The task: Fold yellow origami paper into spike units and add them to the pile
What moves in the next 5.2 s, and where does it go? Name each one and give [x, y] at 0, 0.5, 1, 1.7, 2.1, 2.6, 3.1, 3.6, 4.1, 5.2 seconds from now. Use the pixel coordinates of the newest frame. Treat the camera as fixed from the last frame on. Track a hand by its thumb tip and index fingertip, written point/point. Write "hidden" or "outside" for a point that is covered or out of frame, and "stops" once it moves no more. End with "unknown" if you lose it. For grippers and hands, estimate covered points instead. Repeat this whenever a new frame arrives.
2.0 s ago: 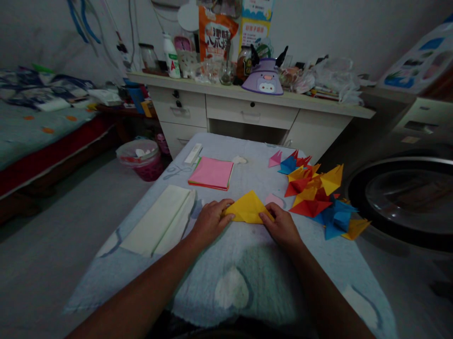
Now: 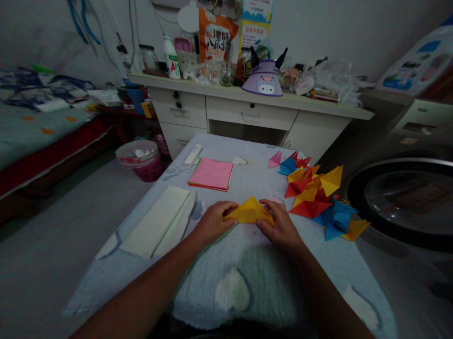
yellow origami paper sheet: [251, 212] [250, 217] [248, 220] [245, 223] [246, 223] [253, 230] [254, 231] [251, 227] [247, 214] [247, 212]
left hand: [235, 221]/[239, 209] [237, 217]/[235, 225] [242, 218]/[243, 215] [247, 208]/[247, 212] [247, 207]/[247, 212] [254, 213]/[254, 218] [256, 214]/[257, 218] [252, 209]/[252, 214] [240, 199]/[239, 201] [239, 200]/[239, 198]
right hand: [259, 220]/[259, 203] [261, 218]/[263, 225] [258, 221]/[262, 228] [257, 224]/[260, 230] [257, 224]/[260, 230] [259, 217]/[258, 220] [261, 217]/[261, 222] [257, 221]/[257, 221] [260, 221]/[262, 215] [263, 217]/[258, 215]

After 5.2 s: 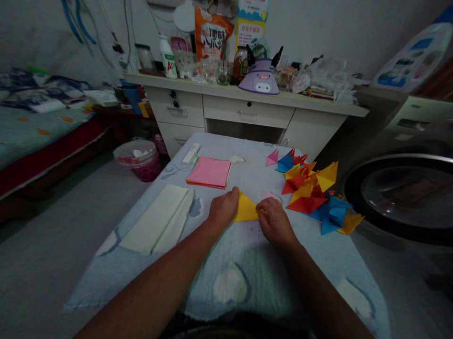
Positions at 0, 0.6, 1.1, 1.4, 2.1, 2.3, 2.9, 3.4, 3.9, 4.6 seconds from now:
yellow origami paper sheet: [245, 209] [240, 207] [238, 207] [237, 207] [239, 209] [239, 209] [240, 208] [240, 210] [245, 218] [239, 199]
left hand: [237, 197]/[237, 196] [231, 195]/[232, 192] [228, 218]/[224, 211] [223, 221]/[220, 213] [209, 223]/[213, 216] [206, 222]/[211, 217] [207, 227]/[215, 214] [221, 222]/[222, 212] [232, 204]/[229, 188] [220, 195]/[226, 188]
right hand: [261, 213]/[255, 211] [242, 228]/[236, 219] [241, 230]/[236, 218] [235, 242]/[231, 222] [265, 230]/[259, 221] [271, 229]/[265, 221] [274, 214]/[272, 214] [258, 218]/[255, 201] [267, 214]/[264, 217] [263, 216]/[257, 203]

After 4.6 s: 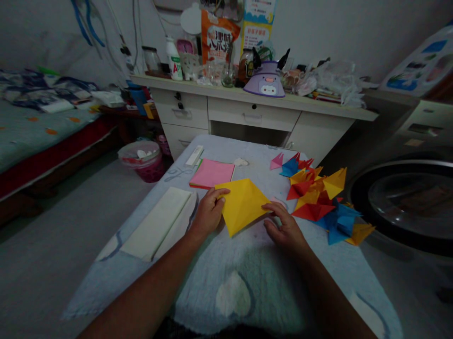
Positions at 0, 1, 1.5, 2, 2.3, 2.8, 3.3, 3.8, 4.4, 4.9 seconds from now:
yellow origami paper sheet: [243, 204] [248, 210] [246, 207] [249, 208] [249, 208] [250, 205] [252, 198] [260, 205] [251, 200] [254, 213]
left hand: [223, 199]/[230, 192] [227, 213]/[233, 209] [236, 220]/[233, 214] [240, 221]/[238, 218] [237, 217]/[234, 220] [234, 213]/[232, 215] [239, 209]/[233, 190] [250, 223]/[249, 217] [240, 215]/[240, 211] [241, 223]/[240, 225]
right hand: [268, 223]/[262, 209] [271, 220]/[265, 212] [267, 217]/[264, 220] [270, 214]/[273, 216] [272, 216]/[273, 215] [267, 218]/[269, 220] [263, 220]/[265, 213] [257, 217]/[259, 219] [281, 205]/[281, 211] [273, 213]/[274, 196]

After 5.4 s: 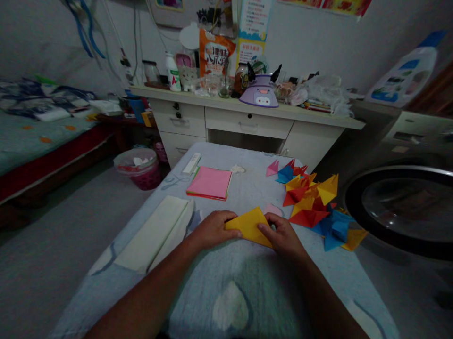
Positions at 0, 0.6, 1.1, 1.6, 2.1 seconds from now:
yellow origami paper sheet: [252, 226] [253, 231] [253, 234] [253, 235] [241, 217]
left hand: [241, 235]/[238, 231] [243, 229]/[237, 235] [243, 230]/[237, 236] [241, 230]/[235, 236] [234, 217]/[229, 224]
right hand: [257, 225]/[257, 227] [258, 222]/[256, 223] [260, 220]/[260, 225] [259, 217]/[260, 226] [253, 230]/[247, 227]

